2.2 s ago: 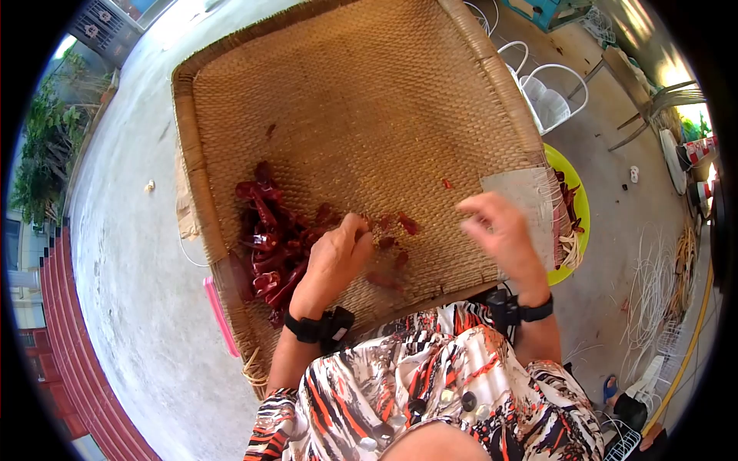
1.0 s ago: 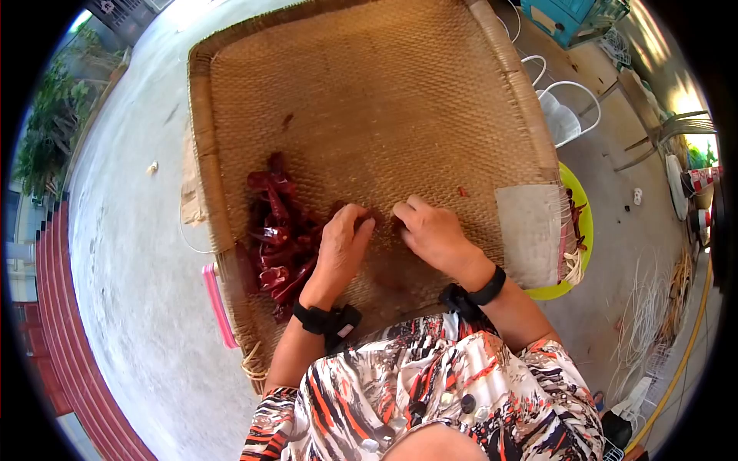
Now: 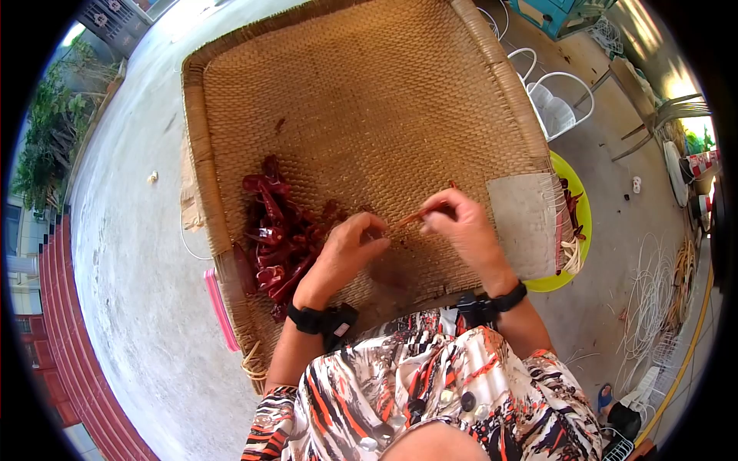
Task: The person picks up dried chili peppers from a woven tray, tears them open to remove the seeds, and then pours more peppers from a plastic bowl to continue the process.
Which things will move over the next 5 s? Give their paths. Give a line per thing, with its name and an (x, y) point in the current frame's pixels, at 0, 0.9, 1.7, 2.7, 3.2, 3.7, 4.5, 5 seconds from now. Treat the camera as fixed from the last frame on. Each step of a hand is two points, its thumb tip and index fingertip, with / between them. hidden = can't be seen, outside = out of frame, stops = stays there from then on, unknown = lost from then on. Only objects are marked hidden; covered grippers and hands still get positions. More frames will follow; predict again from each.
small dried chili piece: (420, 214) (405, 244) hidden hidden hidden hidden hidden hidden
dried red chili pepper: hidden hidden hidden (391, 223) (571, 167) hidden hidden hidden
dried red chili pepper: hidden hidden hidden hidden hidden (275, 183) (382, 226) (587, 178)
left hand: (389, 244)/(384, 232) (394, 255)/(393, 246) (277, 210)/(250, 189) (385, 229)/(378, 209) (280, 201)/(270, 182) (273, 199)/(261, 179) (373, 221)/(376, 208) (284, 207)/(280, 186)
right hand: (430, 215)/(425, 208) (416, 244)/(413, 230) (584, 201)/(596, 195) (404, 210)/(400, 215) (591, 189)/(588, 186) (562, 188)/(566, 178) (396, 218)/(392, 212) (594, 186)/(598, 181)

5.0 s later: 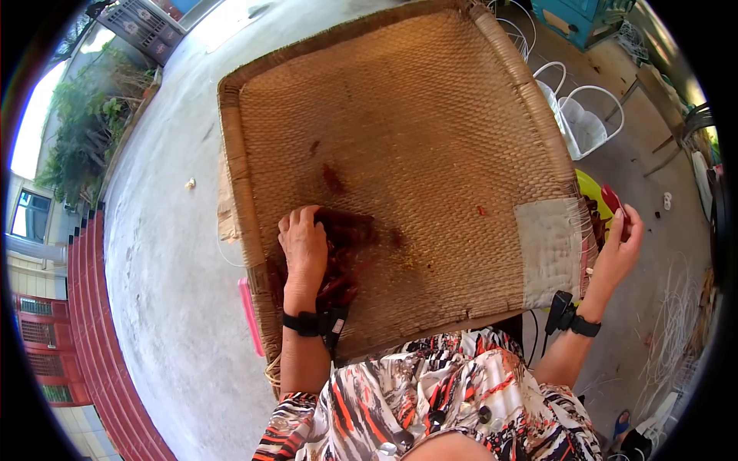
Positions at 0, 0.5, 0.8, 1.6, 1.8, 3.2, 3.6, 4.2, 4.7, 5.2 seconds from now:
dried red chili pepper: hidden (368, 209) (422, 247) hidden hidden hidden hidden hidden hidden hidden
dried red chili pepper: (332, 179) (332, 179) (332, 179) (336, 182) (350, 188) (412, 251) (601, 205) hidden hidden hidden
dried red chili pepper: hidden hidden hidden hidden hidden hidden hidden (411, 249) (505, 198) hidden
dried red chili pepper: hidden hidden hidden hidden hidden (321, 217) (321, 217) (321, 217) (321, 217) (338, 215)
left hand: (318, 226)/(314, 205) (351, 225)/(340, 213) (408, 255)/(402, 247) (352, 208)/(338, 188) (357, 209)/(352, 198) (414, 257)/(413, 241) (373, 259)/(367, 233) (412, 249)/(413, 250) (380, 227)/(376, 220) (339, 224)/(342, 205)
right hand: (619, 211)/(623, 205) (504, 216)/(508, 197) (442, 228)/(434, 227) (602, 218)/(613, 208) (531, 213)/(535, 197) (434, 249)/(427, 240) (604, 208)/(607, 200) (423, 266)/(415, 242) (498, 214)/(493, 209) (540, 210)/(526, 198)

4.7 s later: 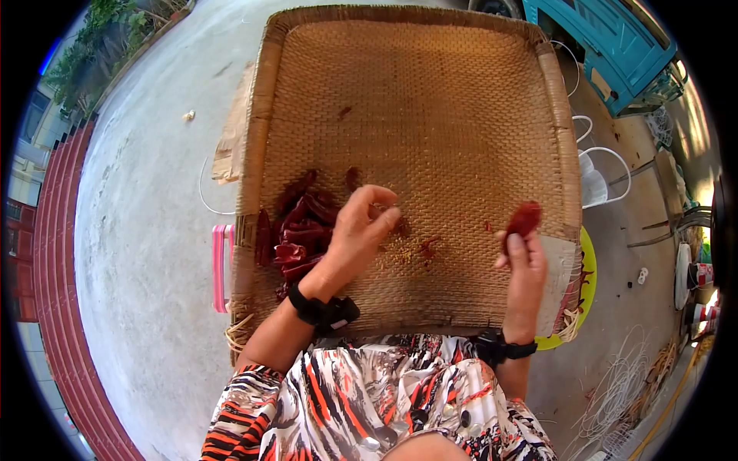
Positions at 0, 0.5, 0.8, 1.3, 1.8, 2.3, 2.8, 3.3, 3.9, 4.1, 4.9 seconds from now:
dried red chili pepper: (352, 180) (366, 186) (375, 189) (408, 219) (447, 234) (595, 259) hidden hidden hidden hidden hidden
dried red chili pepper: hidden hidden hidden hidden hidden (388, 223) (416, 235) hidden hidden hidden hidden
left hand: (397, 212)/(394, 204) (348, 197)/(357, 178) (370, 199)/(369, 188) (411, 232)/(414, 221) (391, 223)/(388, 204) (376, 227)/(375, 214) (420, 244)/(420, 231) (350, 214)/(357, 192) (342, 207)/(341, 194) (344, 207)/(341, 189) (399, 241)/(398, 225)
right hand: (513, 234)/(507, 229) (548, 243)/(538, 229) (432, 246)/(429, 231) (442, 244)/(442, 226) (456, 237)/(455, 232) (602, 267)/(606, 266) (438, 245)/(435, 222) (553, 234)/(554, 219) (559, 242)/(570, 229) (480, 233)/(483, 216) (430, 244)/(429, 219)

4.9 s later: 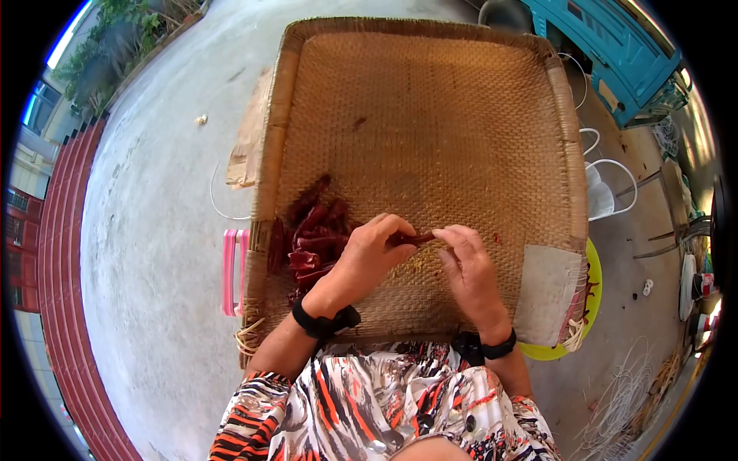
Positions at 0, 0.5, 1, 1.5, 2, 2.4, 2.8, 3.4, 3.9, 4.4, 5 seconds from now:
dried red chili pepper: (412, 239) (442, 265) (602, 264) hidden hidden hidden hidden hidden hidden hidden hidden
dried red chili pepper: hidden hidden hidden hidden hidden hidden (416, 244) (417, 232) (451, 239) (424, 237) (602, 270)
pile of dried red chilies: (315, 239) (315, 239) (315, 239) (318, 237) (296, 243) (335, 276) (374, 273) stops
left hand: (411, 251)/(410, 235) (430, 264)/(431, 256) (318, 228)/(304, 203) (328, 225)/(315, 205) (326, 235)/(309, 212) (359, 262)/(350, 240) (398, 258)/(397, 236) (419, 255)/(416, 237) (410, 247)/(402, 233) (409, 257)/(400, 254) (395, 253)/(399, 234)
right hand: (440, 254)/(441, 229) (452, 265)/(453, 255) (609, 271)/(619, 267) (390, 177)/(395, 144) (315, 213)/(316, 185) (388, 257)/(378, 231) (420, 256)/(414, 231) (428, 234)/(424, 218) (457, 231)/(457, 216) (430, 238)/(433, 220) (601, 270)/(606, 263)

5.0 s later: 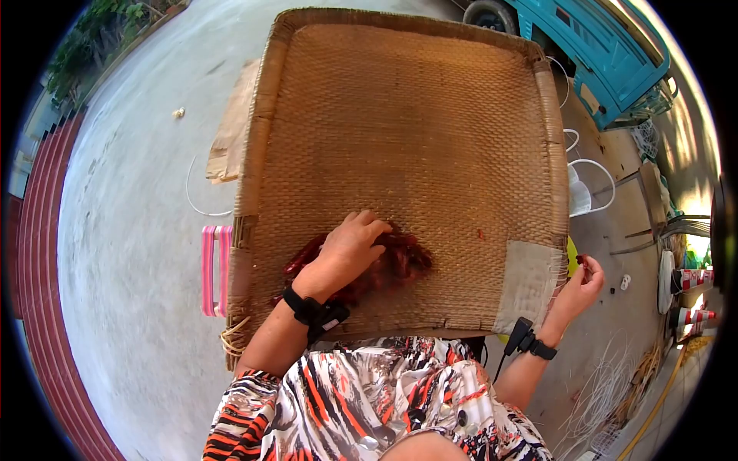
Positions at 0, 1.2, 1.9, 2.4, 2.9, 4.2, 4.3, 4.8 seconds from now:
dried red chili pepper: hidden hidden (400, 251) (416, 245) (417, 253) (423, 240) (496, 225) hidden
left hand: (381, 248)/(385, 229) (399, 235)/(404, 227) (393, 258)/(401, 245) (405, 252)/(405, 240) (405, 257)/(413, 254) (406, 241)/(408, 235) (389, 237)/(392, 228) (343, 246)/(345, 224)
right hand: (581, 264)/(586, 257) (436, 234)/(424, 235) (587, 273)/(583, 261) (421, 255)/(421, 234) (425, 255)/(412, 250) (439, 248)/(438, 222) (503, 235)/(504, 213) (577, 268)/(592, 258)

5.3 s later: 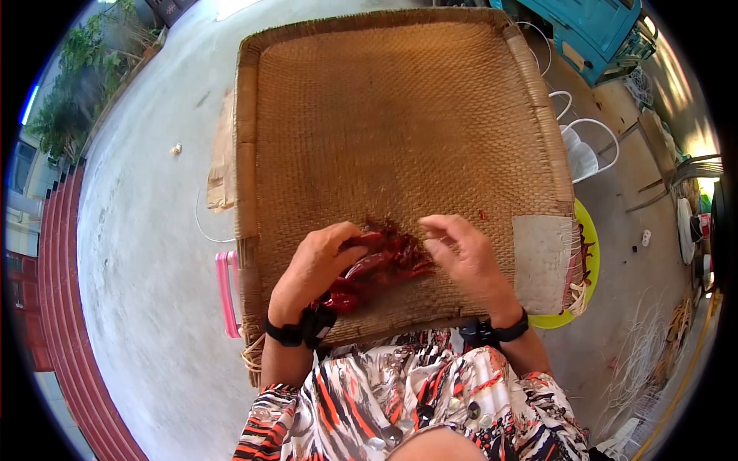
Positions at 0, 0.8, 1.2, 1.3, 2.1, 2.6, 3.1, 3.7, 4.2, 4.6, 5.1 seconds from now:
dried red chili pepper: (364, 240) (585, 221) hidden hidden hidden hidden hidden hidden hidden hidden hidden
dried red chili pepper: hidden hidden (348, 242) (365, 231) (566, 212) hidden hidden hidden hidden hidden hidden
dried red chili pepper: hidden hidden hidden hidden hidden (363, 238) (407, 241) (559, 210) hidden hidden hidden
dried red chili pepper: hidden hidden hidden hidden hidden hidden hidden hidden (385, 224) (401, 238) (426, 226)
left hand: (362, 252)/(359, 242) (351, 248)/(350, 231) (348, 247)/(348, 238) (356, 241)/(356, 230) (377, 265)/(373, 243) (364, 251)/(357, 241) (397, 256)/(393, 247) (381, 260)/(382, 240) (384, 235)/(386, 217) (391, 226)/(398, 220) (371, 210)/(376, 212)
right hand: (429, 243)/(427, 224) (594, 222)/(596, 218) (580, 227)/(587, 218) (557, 221)/(561, 211) (572, 218)/(573, 208) (579, 227)/(586, 216) (409, 249)/(410, 234) (570, 218)/(574, 211) (557, 219)/(567, 207) (408, 248)/(404, 241) (457, 230)/(454, 225)

